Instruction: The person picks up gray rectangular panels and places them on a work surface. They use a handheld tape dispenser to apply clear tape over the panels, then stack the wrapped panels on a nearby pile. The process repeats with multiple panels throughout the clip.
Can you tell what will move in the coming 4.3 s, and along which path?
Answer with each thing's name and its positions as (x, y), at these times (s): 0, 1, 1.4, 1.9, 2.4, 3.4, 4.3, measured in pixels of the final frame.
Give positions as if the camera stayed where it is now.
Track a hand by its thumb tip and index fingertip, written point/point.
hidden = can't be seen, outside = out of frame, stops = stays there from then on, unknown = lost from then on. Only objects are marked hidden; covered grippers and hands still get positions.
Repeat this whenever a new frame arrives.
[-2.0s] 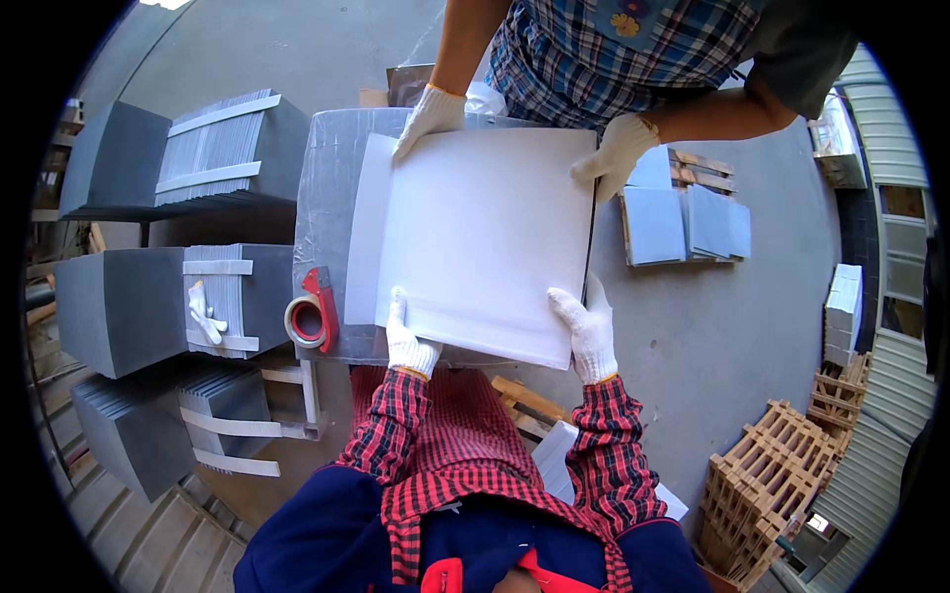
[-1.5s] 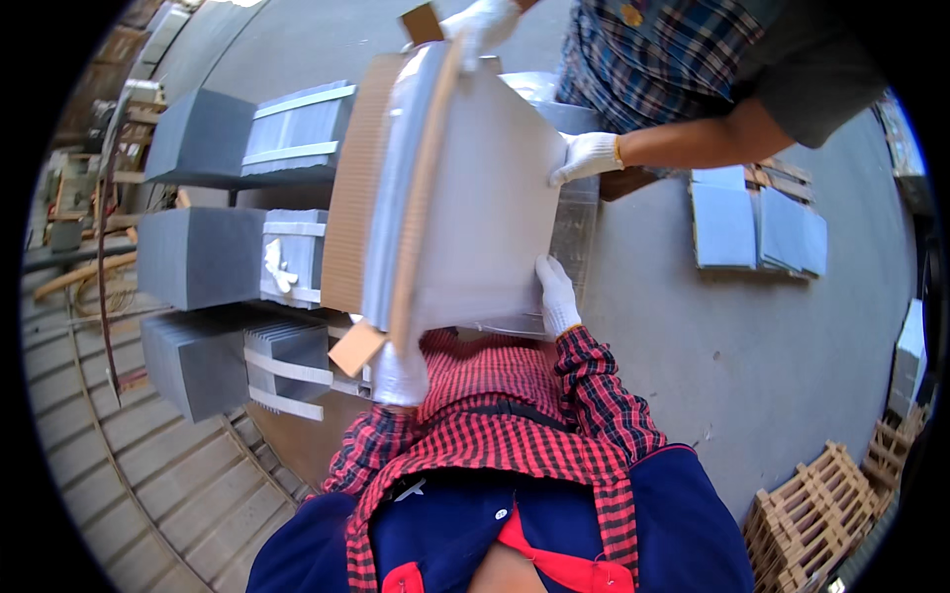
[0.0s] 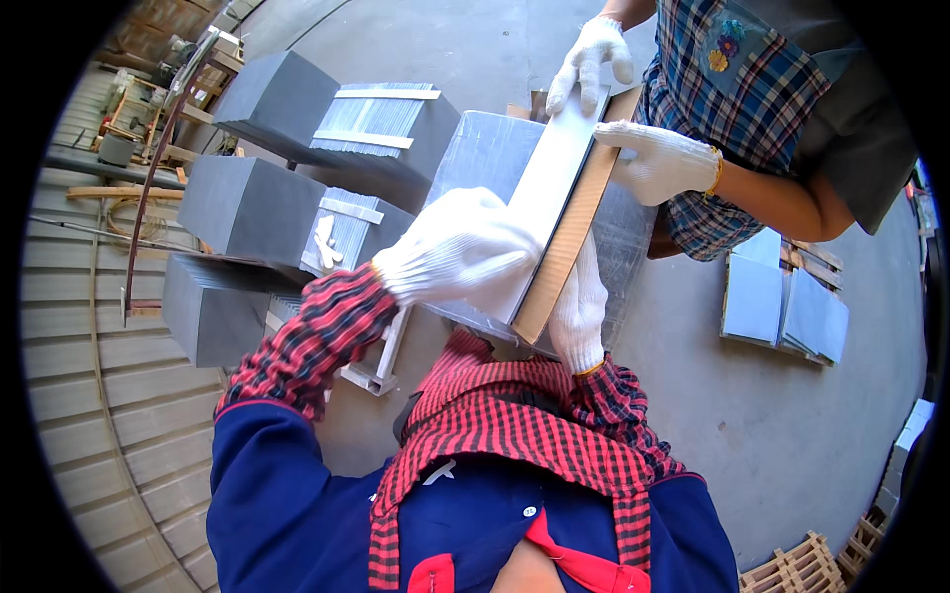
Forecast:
white cardboard box: (564, 208) (549, 189) (506, 210) (516, 201) (521, 210) (527, 172) (474, 129)
red tape dispenser: (414, 260) (414, 260) (414, 260) (414, 260) (414, 260) (380, 408) (456, 153)
left hand: (509, 270)/(529, 242) (503, 167)/(526, 157) (485, 225)/(501, 166) (515, 272)/(553, 291) (500, 270)/(548, 284) (498, 293)/(535, 292) (562, 109)/(577, 195)
right hand: (568, 256)/(572, 222) (493, 237)/(530, 179) (485, 283)/(560, 287) (496, 277)/(538, 290) (433, 310)/(479, 315) (387, 436)/(431, 432) (500, 260)/(530, 209)

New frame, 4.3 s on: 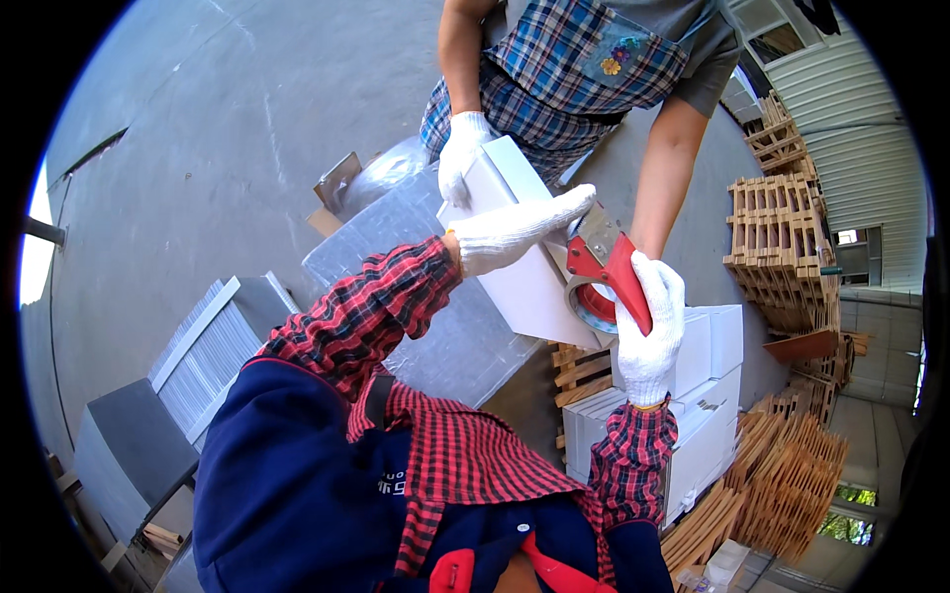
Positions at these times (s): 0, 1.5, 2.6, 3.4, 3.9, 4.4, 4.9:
white cardboard box: (531, 252) (499, 223) (499, 223) (559, 278) (589, 299) (584, 291) (585, 269)
red tape dispenser: (604, 277) (560, 236) (543, 222) (641, 407) (622, 401) (575, 436) (444, 382)
left hand: (581, 181)/(583, 223) (472, 114)/(460, 117) (373, 274)/(393, 271) (543, 283)/(593, 264) (579, 339)/(618, 299) (609, 322)/(627, 314) (565, 339)/(603, 315)
right hand: (624, 301)/(639, 260) (586, 275)/(584, 223) (567, 266)/(565, 212) (639, 436)/(647, 405) (617, 420)/(620, 386) (579, 441)/(576, 429) (445, 370)/(442, 358)

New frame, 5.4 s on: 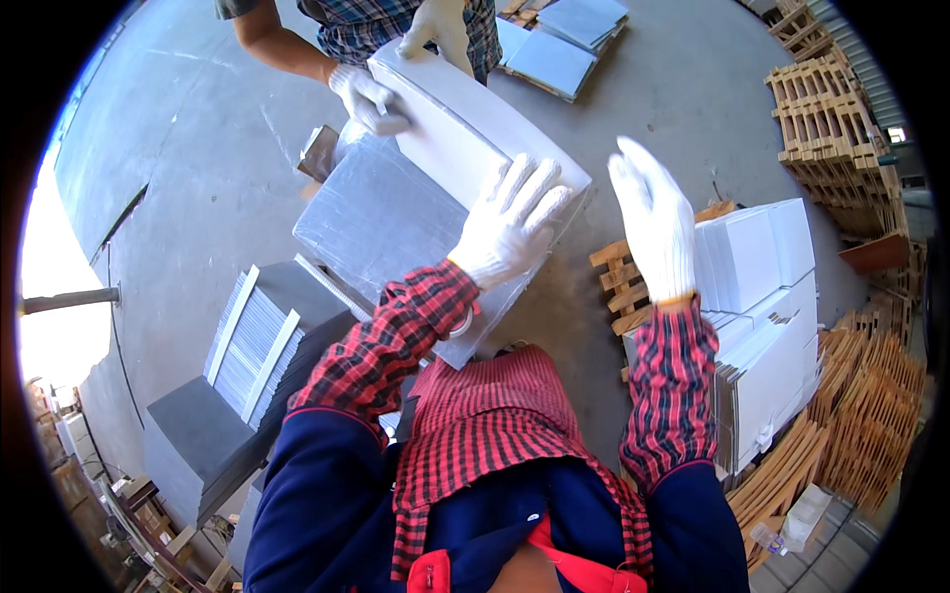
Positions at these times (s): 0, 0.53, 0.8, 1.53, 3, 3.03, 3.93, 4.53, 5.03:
white cardboard box: (472, 136) (502, 121) (537, 112) (558, 121) (684, 199) (680, 199) (658, 183) (689, 164) (701, 173)
left hand: (548, 232)/(558, 193) (540, 263)/(538, 241) (491, 229)/(461, 229) (504, 183)/(506, 194) (591, 187)/(583, 201) (593, 190)/(586, 205) (551, 221)/(557, 227) (650, 230)/(664, 228) (622, 121)/(615, 132)
right hand: (613, 166)/(626, 147) (536, 150)/(564, 109) (573, 121)/(592, 100) (599, 123)/(592, 138) (709, 247)/(697, 253) (710, 246)/(700, 254) (587, 243)/(598, 256) (684, 252)/(682, 249) (678, 273)/(669, 259)

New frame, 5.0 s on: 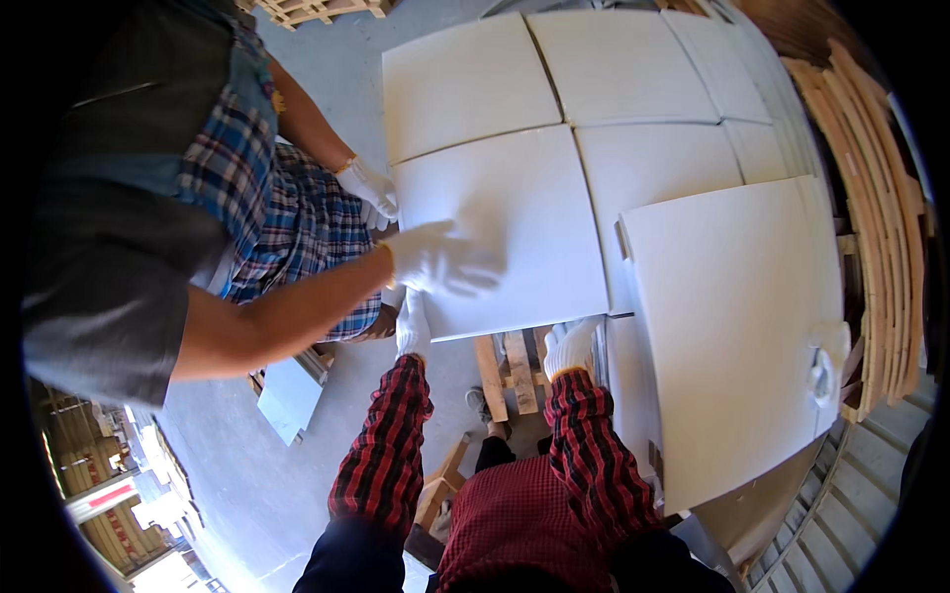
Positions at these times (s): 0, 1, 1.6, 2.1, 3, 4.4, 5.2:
white cardboard box: (502, 230) (687, 179) hidden hidden hidden hidden hidden
left hand: (415, 296)/(425, 301) (519, 461)/(517, 457) (597, 544)/(596, 538) (652, 482)/(646, 482) (711, 503)/(707, 501) (722, 536)/(716, 530) (718, 531)/(712, 517)
right hand: (592, 312)/(574, 306) (596, 326)/(604, 332) (519, 426)/(507, 426) (537, 440)/(537, 431) (645, 513)/(633, 507) (653, 588)/outside (644, 575)/(637, 583)

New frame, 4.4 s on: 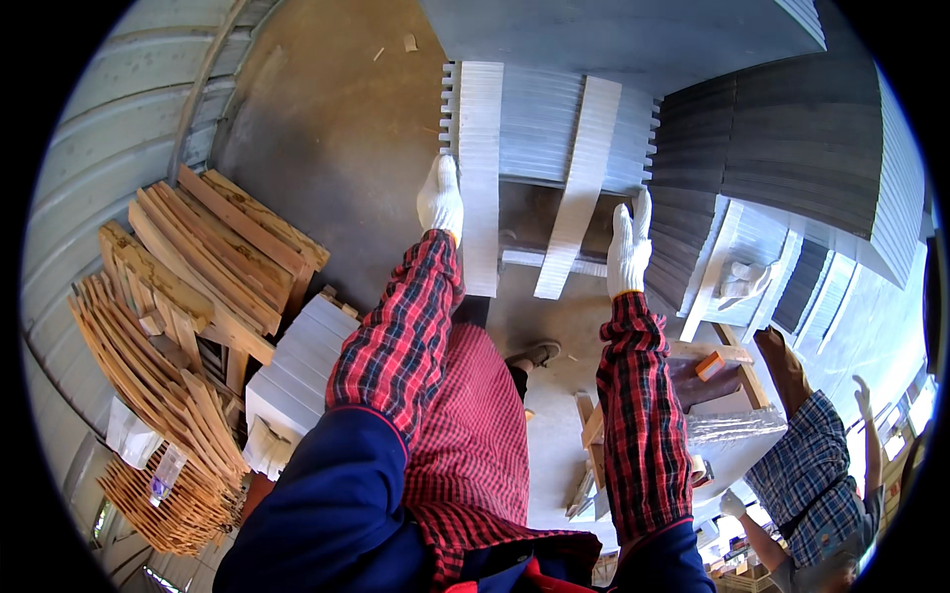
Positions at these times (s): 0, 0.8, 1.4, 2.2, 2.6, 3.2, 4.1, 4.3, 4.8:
gray square panel: (542, 181) (544, 198) (520, 221) (599, 520) (612, 485) (608, 447) (630, 501) stops
loose white work glove: (745, 282) (745, 282) (745, 282) (745, 282) (745, 282) (745, 282) (738, 281) (715, 467) (631, 501)
left hand: (445, 158)/(445, 157) (448, 173)/(444, 187) (427, 217)/(446, 224) (602, 452)/(596, 445) (657, 482)/(656, 455) (642, 500)/(644, 477) (705, 316)/(714, 297) (646, 477)/(678, 474) (614, 470)/(608, 452)
right hand: (622, 207)/(645, 190) (615, 241)/(631, 226) (572, 268)/(574, 265) (566, 580)/(567, 570) (588, 517)/(575, 503) (587, 498)/(577, 486) (599, 481)/(607, 469) (647, 497)/(661, 488) (618, 491)/(631, 492)

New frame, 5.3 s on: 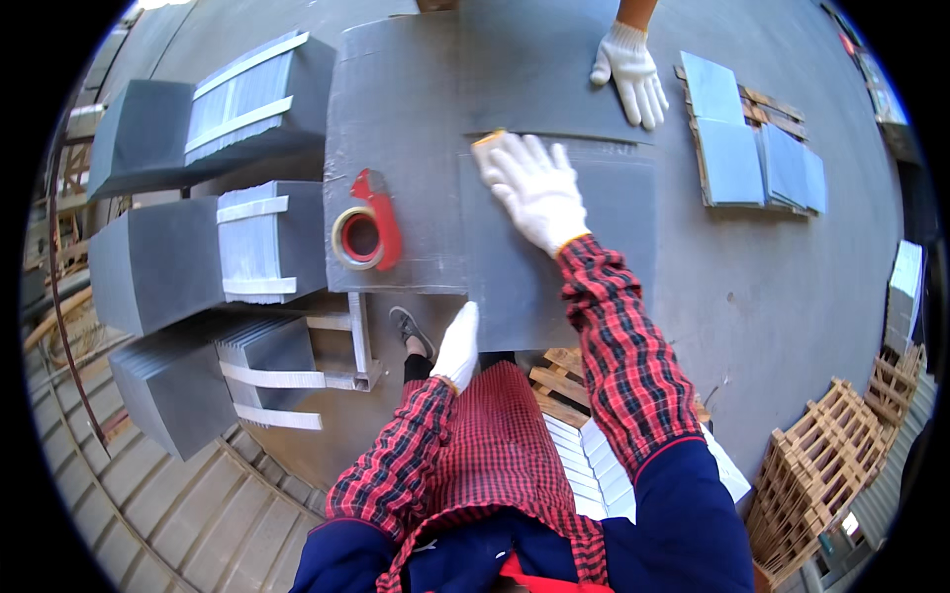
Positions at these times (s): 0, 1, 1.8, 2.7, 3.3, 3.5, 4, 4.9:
red tape dispenser: (365, 230) (365, 230) (365, 230) (365, 230) (350, 207) (349, 201) (339, 213) (339, 213)
gray square panel: (561, 242) (561, 242) (561, 242) (561, 242) (561, 242) (561, 242) (561, 242) (577, 307)
loose white work glove: (505, 163) (631, 199) (632, 268) (439, 189) (409, 197) (417, 198) (423, 223) (423, 223)
left hand: (464, 309)/(473, 306) (436, 302)/(481, 295) (434, 318)/(474, 314) (421, 296)/(396, 278) (372, 225)/(375, 214) (371, 224)/(370, 208) (457, 329)/(436, 301) (461, 371)/(456, 321)
right hand: (504, 187)/(503, 152) (601, 205)/(607, 185) (625, 276)/(634, 252) (456, 178)/(466, 167) (422, 214)/(426, 177) (425, 222)/(431, 178) (585, 242)/(610, 215) (725, 345)/(710, 324)

